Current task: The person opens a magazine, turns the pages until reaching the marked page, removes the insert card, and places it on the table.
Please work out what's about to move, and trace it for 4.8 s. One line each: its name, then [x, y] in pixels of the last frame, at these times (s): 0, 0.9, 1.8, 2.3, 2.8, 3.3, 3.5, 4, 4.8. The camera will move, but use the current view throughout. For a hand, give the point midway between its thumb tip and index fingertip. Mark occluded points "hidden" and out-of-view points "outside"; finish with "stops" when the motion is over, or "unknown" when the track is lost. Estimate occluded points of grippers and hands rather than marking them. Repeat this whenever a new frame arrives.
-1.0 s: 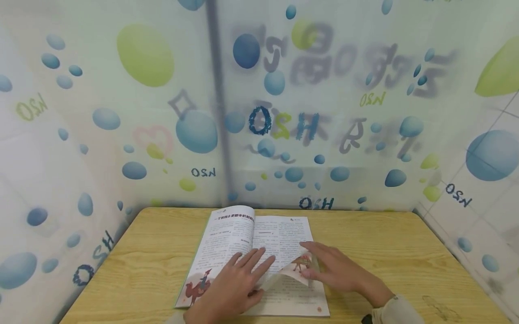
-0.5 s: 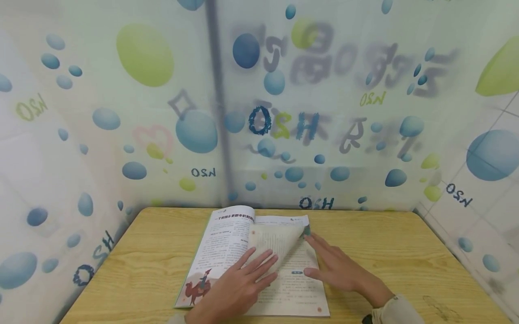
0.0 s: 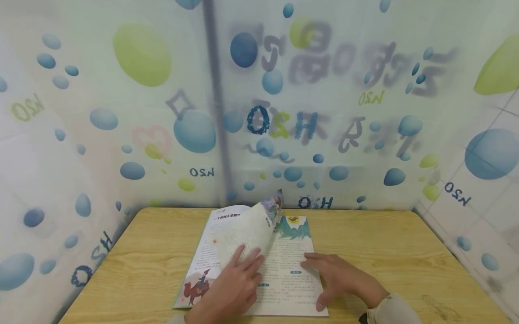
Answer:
left hand: [252, 285] [246, 279] [260, 286] [272, 286] [263, 286] [252, 280] [249, 279] [247, 276] [256, 284]
right hand: [302, 285] [303, 285] [293, 264] [295, 244] [296, 254] [302, 284] [301, 284] [302, 284] [297, 275]

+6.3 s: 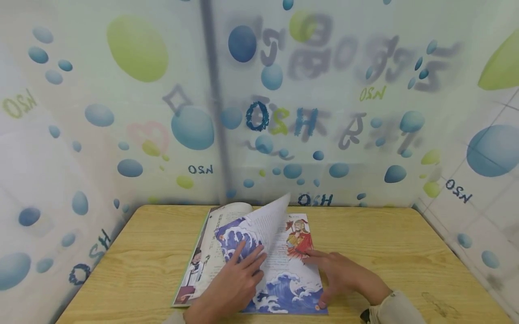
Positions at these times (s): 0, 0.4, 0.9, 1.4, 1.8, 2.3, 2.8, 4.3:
left hand: [253, 281] [249, 277] [245, 275] [253, 283] [252, 281] [268, 272] [258, 280] [245, 283]
right hand: [304, 282] [303, 282] [303, 281] [297, 272] [293, 259] [300, 242] [299, 246] [302, 279]

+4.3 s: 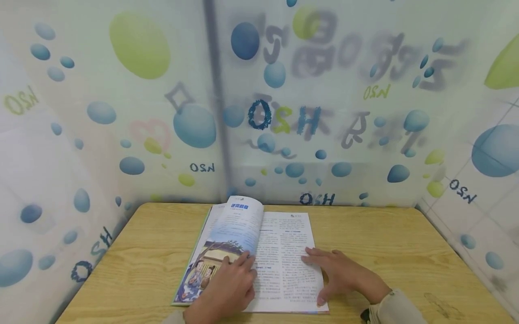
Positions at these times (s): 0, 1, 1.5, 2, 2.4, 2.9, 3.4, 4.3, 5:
left hand: [246, 282] [244, 278] [254, 281] [257, 276] [275, 288] [258, 282] [251, 280] [247, 272] [247, 272]
right hand: [303, 279] [298, 272] [292, 258] [291, 250] [296, 240] [299, 262] [302, 280] [301, 279] [299, 276]

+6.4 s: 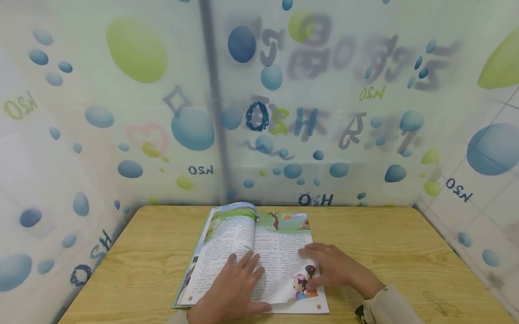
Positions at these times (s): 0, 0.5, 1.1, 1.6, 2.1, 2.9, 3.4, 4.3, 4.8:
left hand: [263, 288] [272, 285] [275, 288] [268, 289] [250, 286] [247, 276] stops
right hand: [296, 269] [293, 253] [293, 245] [299, 239] [299, 276] [299, 278] [300, 278] [296, 270] [280, 240]

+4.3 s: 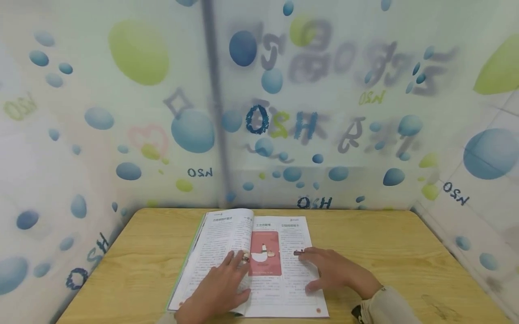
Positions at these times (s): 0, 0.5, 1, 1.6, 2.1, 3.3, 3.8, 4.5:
pink card with a duck picture: [265, 253] [265, 253] [265, 253] [270, 252] [269, 251] [274, 250] [286, 245] [314, 242]
right hand: [296, 273] [280, 243] [266, 243] [263, 245] [264, 243] [275, 229] [288, 222] [316, 221]

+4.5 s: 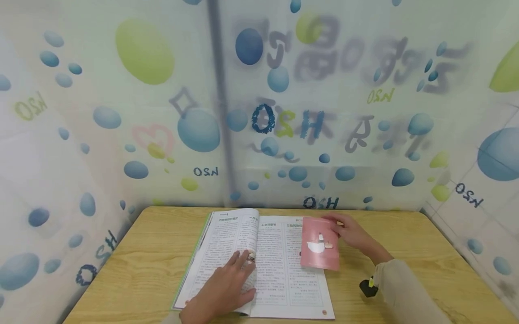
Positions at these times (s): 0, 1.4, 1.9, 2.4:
pink card with a duck picture: [320, 243] [350, 263] stops
left hand: [250, 278] [250, 278] [248, 271] [218, 235]
right hand: [322, 221] [345, 241] [348, 239] [362, 230]

